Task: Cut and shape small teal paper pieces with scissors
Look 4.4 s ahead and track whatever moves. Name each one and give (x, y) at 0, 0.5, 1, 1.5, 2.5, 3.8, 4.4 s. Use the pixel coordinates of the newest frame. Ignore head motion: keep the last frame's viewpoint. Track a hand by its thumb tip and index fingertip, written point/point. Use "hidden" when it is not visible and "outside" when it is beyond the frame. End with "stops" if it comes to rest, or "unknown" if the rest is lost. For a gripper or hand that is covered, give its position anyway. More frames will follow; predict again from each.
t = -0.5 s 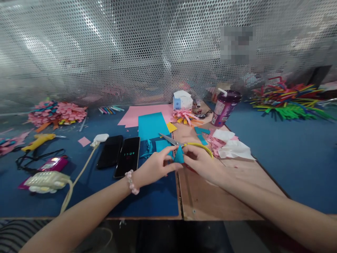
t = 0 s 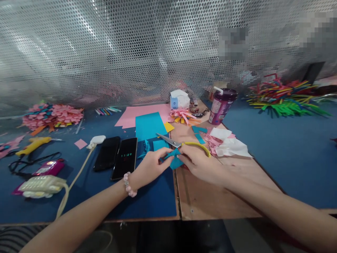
left hand: (174, 158)/(176, 156) (171, 152)/(172, 152) (173, 154)/(174, 152) (176, 159)/(178, 156) (176, 157)/(177, 157) (172, 151)/(172, 152) (170, 148)/(171, 149)
right hand: (180, 155)/(182, 161) (176, 169)/(170, 159) (175, 159)/(175, 161) (177, 153)/(177, 158) (176, 153)/(176, 155) (174, 155)/(172, 155) (175, 152)/(178, 159)

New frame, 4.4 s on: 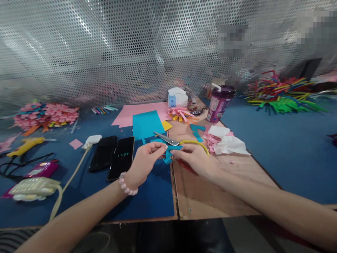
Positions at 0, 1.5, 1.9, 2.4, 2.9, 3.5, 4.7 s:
left hand: (167, 147)/(168, 148) (166, 147)/(167, 148) (166, 146)/(167, 146) (168, 148)/(168, 146) (168, 149)/(169, 146) (163, 145)/(163, 144) (170, 153)/(171, 155)
right hand: (172, 150)/(176, 158) (178, 147)/(179, 151) (177, 147)/(179, 153) (170, 155)/(177, 165) (167, 161)/(174, 168) (168, 157)/(171, 163) (181, 151)/(184, 150)

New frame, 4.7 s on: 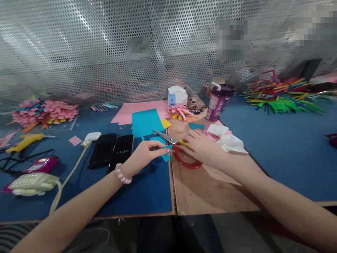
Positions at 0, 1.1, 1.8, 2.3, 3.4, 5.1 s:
small folded teal paper piece: (168, 147) (159, 143) (166, 149) (156, 140) stops
left hand: (169, 150)/(170, 152) (160, 137)/(165, 140) (169, 148)/(173, 151) (157, 136)/(161, 139) (159, 137)/(163, 140) (155, 135)/(155, 136)
right hand: (180, 149)/(183, 148) (173, 169)/(169, 168) (174, 166)/(173, 169) (202, 128)/(199, 124) (184, 147)/(191, 142) (182, 153)/(182, 150)

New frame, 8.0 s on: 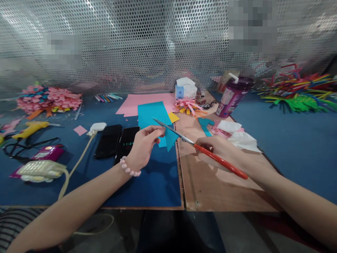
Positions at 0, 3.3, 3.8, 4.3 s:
scissors with red and yellow handles: (196, 146) (193, 134) stops
small folded teal paper piece: (171, 138) (181, 142) (182, 143) (183, 140)
right hand: (204, 151)/(204, 155) (186, 144)/(189, 150) (186, 145)/(191, 150) (186, 143)/(187, 147)

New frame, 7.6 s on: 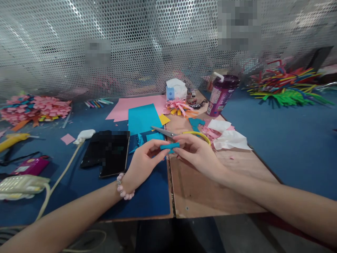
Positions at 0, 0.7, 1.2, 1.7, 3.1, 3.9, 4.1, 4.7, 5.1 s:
small folded teal paper piece: (170, 147) (170, 149) (170, 148) (170, 149) (171, 148) (177, 150) (176, 148) (169, 141) (172, 145)
right hand: (176, 149)/(173, 140) (175, 148)/(172, 145) (175, 148)/(172, 144) (175, 148)/(171, 146) (173, 150)/(175, 157) (168, 157)/(168, 161) (168, 156)/(168, 159) (174, 142)/(175, 144) (174, 144)/(177, 150)

